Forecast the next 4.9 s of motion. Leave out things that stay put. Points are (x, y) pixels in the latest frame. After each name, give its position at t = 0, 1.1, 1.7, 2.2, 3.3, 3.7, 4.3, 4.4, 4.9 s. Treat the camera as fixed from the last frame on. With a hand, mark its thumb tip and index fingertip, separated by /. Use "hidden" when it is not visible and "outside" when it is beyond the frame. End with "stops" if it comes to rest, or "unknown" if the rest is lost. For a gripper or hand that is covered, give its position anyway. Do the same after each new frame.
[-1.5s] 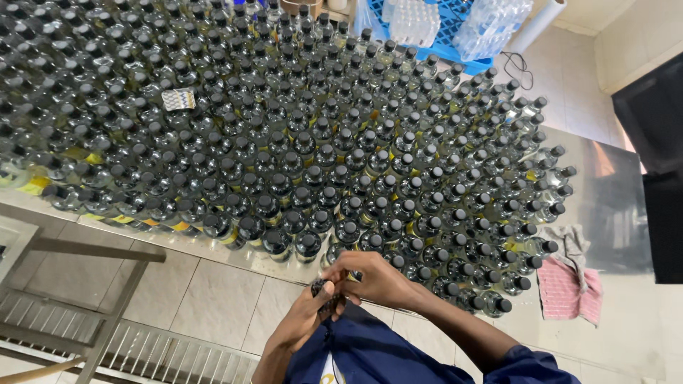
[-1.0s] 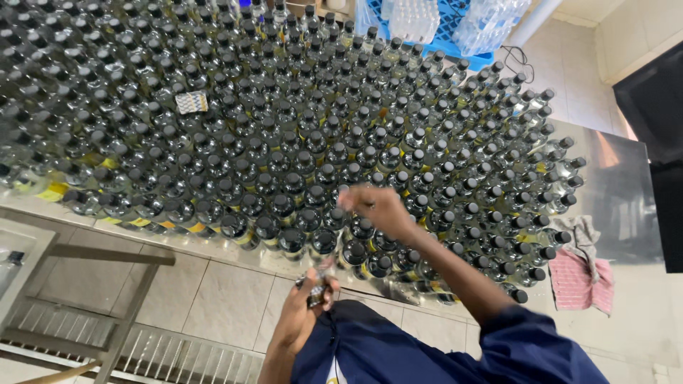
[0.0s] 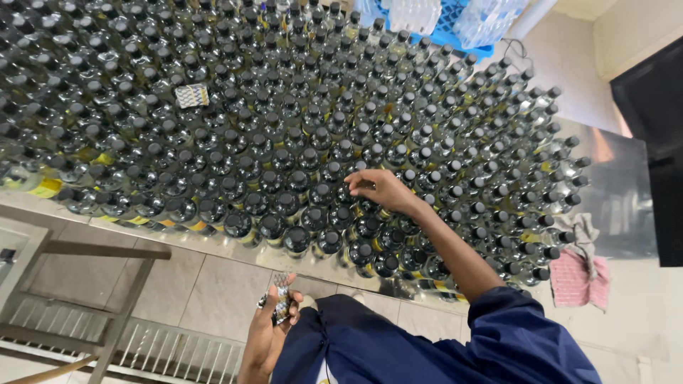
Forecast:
bundle of patterned plastic neck seals: (280, 302) (321, 295) (291, 302) (291, 300) (284, 300) (284, 298) (279, 300) (279, 300) (283, 296)
clear plastic neck seal: hidden (343, 257) (345, 210) (348, 206) (345, 210) (345, 213) (340, 213) stops
left hand: (272, 286)/(292, 276) (324, 275)/(341, 274) (287, 283)/(305, 273) (287, 280)/(306, 272) (279, 282)/(298, 272) stops
right hand: (353, 194)/(351, 192) (352, 250)/(345, 240) (350, 212)/(340, 201) (354, 209)/(350, 195) (354, 208)/(340, 207) (350, 215)/(341, 209) (345, 220)/(334, 213) (342, 226)/(335, 212) (348, 226)/(334, 212)

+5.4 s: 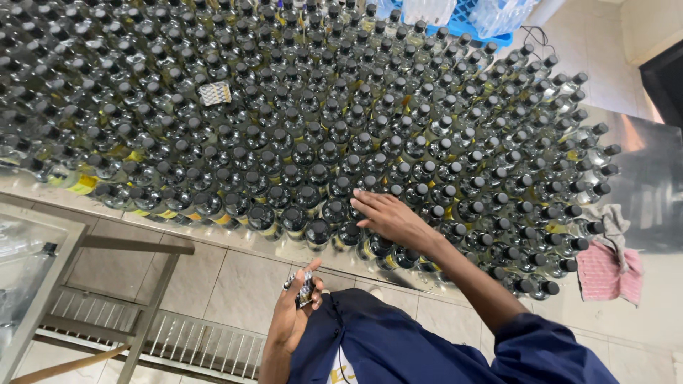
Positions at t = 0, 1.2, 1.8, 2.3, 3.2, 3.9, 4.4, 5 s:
bundle of patterned plastic neck seals: (305, 288) (340, 297) (341, 294) (316, 295) (315, 298) (327, 296) (342, 303) (332, 295)
clear plastic neck seal: hidden hidden (361, 253) (349, 225) (355, 231) hidden hidden hidden
left hand: (300, 271)/(318, 261) (345, 272)/(364, 286) (342, 272)/(360, 265) (311, 277)/(328, 267) (310, 278)/(329, 268) (327, 278)/(346, 272) (349, 282)/(368, 288) (331, 274)/(347, 267)
right hand: (360, 226)/(352, 199) (347, 280)/(336, 268) (366, 245)/(359, 235) (353, 224)/(344, 215) (356, 236)/(350, 224) (342, 277)/(332, 267) (353, 286)/(349, 271) (395, 186)/(391, 174)

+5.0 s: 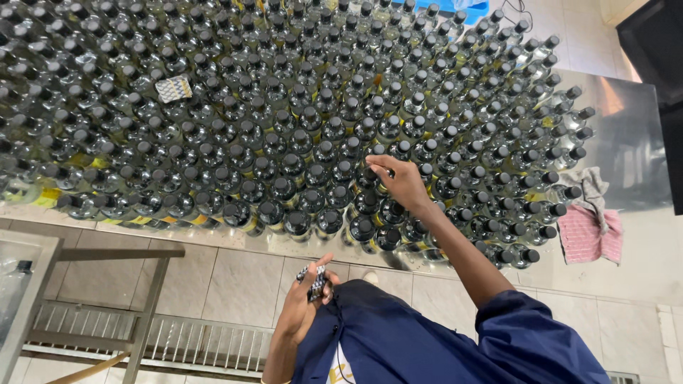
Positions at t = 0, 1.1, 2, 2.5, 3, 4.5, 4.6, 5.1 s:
bundle of patterned plastic neck seals: (317, 285) (323, 279) (316, 287) (317, 289) (317, 288) (328, 275) stops
left hand: (313, 264)/(330, 255) (319, 259)/(337, 250) (311, 266)/(330, 258) (312, 270)/(330, 261) (312, 269)/(332, 259) (324, 254)/(343, 247) stops
right hand: (371, 169)/(367, 157) (374, 182)/(363, 166) (373, 179)/(371, 167) (364, 185)/(363, 165) (376, 187)/(364, 169) (375, 206)/(366, 197) (376, 208)/(372, 204) (372, 208)/(374, 203)

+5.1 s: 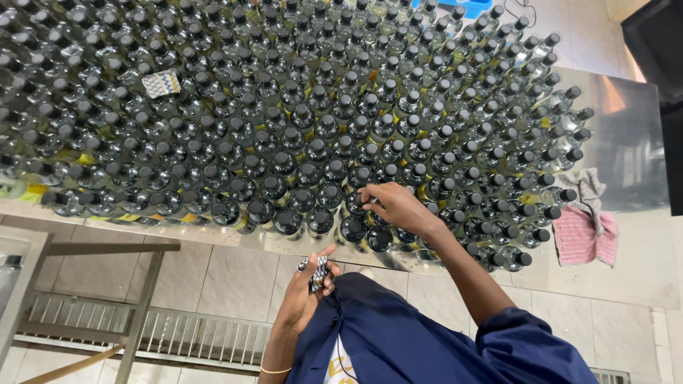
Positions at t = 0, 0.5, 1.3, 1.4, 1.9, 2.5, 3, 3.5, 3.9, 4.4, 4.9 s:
bundle of patterned plastic neck seals: (318, 274) (332, 281) (316, 280) (314, 282) (315, 284) (328, 289) (339, 295) (337, 286) (338, 285) (343, 283) (352, 289)
left hand: (313, 254)/(333, 246) (332, 259)/(356, 267) (313, 261)/(333, 253) (312, 262)/(332, 254) (312, 263)/(333, 256) (332, 269)/(350, 284) (350, 277)/(359, 306) (342, 270)/(359, 257) (343, 267)/(359, 257) (349, 263)/(364, 254) (366, 276)/(372, 303)
right hand: (364, 208)/(365, 203) (334, 267)/(330, 255) (354, 227)/(350, 216) (357, 226)/(352, 214) (358, 236)/(353, 222) (341, 282)/(332, 270) (355, 274)/(350, 262) (385, 237)/(379, 227) (386, 245)/(385, 234) (377, 261)/(374, 241) (367, 278)/(364, 263)

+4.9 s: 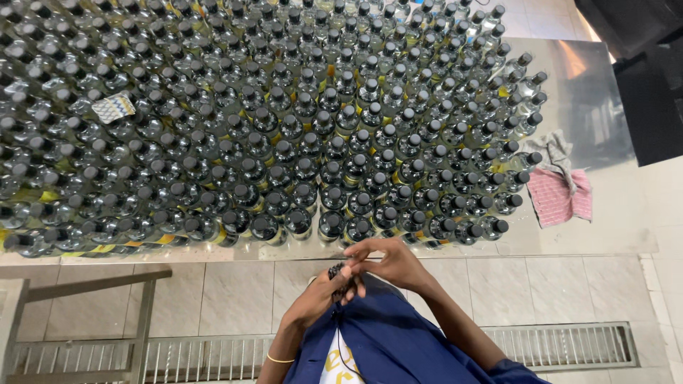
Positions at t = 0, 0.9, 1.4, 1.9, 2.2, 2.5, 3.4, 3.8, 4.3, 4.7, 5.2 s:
bundle of patterned plastic neck seals: (338, 283) (324, 274) (321, 277) (324, 284) (342, 283) (357, 267) (344, 274) (343, 279) (334, 280) (326, 279) (324, 272)
clear plastic neck seal: hidden hidden hidden hidden hidden (369, 242) (358, 158) stops
left hand: (349, 267)/(360, 293) (323, 255)/(340, 245) (322, 258)/(339, 248) (326, 264)/(346, 253) (351, 266)/(364, 286) (364, 246)/(377, 264) (333, 257)/(345, 240) (333, 261)/(345, 244) (323, 263)/(336, 246) (315, 261)/(330, 244) (315, 254)/(330, 239)
right hand: (351, 269)/(346, 254) (370, 207)/(366, 202) (367, 209)/(359, 188) (355, 242)/(346, 225) (354, 266)/(347, 259) (372, 243)/(363, 233) (362, 161)/(361, 159) (364, 150)/(356, 155) (362, 163)/(361, 164) (364, 167)/(362, 160) (361, 170)/(348, 155)

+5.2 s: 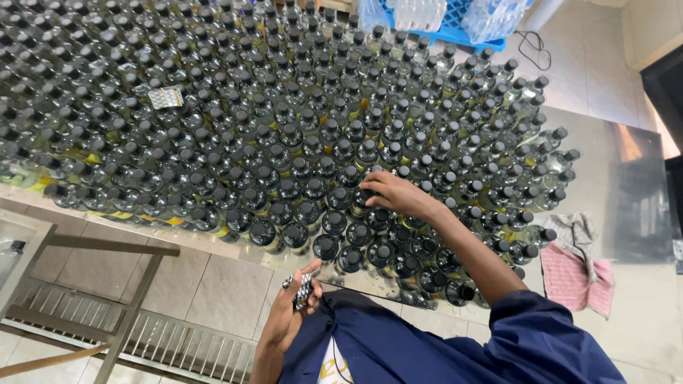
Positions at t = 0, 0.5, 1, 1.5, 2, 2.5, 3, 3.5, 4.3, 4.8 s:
bundle of patterned plastic neck seals: (303, 292) (310, 289) (339, 286) (333, 278) (311, 283) (309, 284) (306, 285) (304, 288) (341, 293) (366, 283)
clear plastic neck seal: hidden hidden hidden (364, 222) (368, 191) (377, 166) (377, 171) (377, 167) hidden hidden
left hand: (298, 272)/(319, 261) (306, 270)/(326, 258) (341, 266)/(357, 281) (331, 256)/(353, 249) (305, 261)/(330, 253) (303, 263)/(327, 255) (299, 263)/(324, 255) (298, 266)/(322, 257) (346, 275)/(363, 289) (367, 260)/(387, 253)
right hand: (366, 203)/(359, 186) (368, 206)/(352, 183) (345, 269)/(335, 255) (367, 217)/(363, 205) (375, 190)/(371, 177) (379, 165)/(374, 154) (379, 174)/(374, 167) (381, 175)/(377, 162) (348, 280)/(335, 270) (396, 229)/(387, 225)

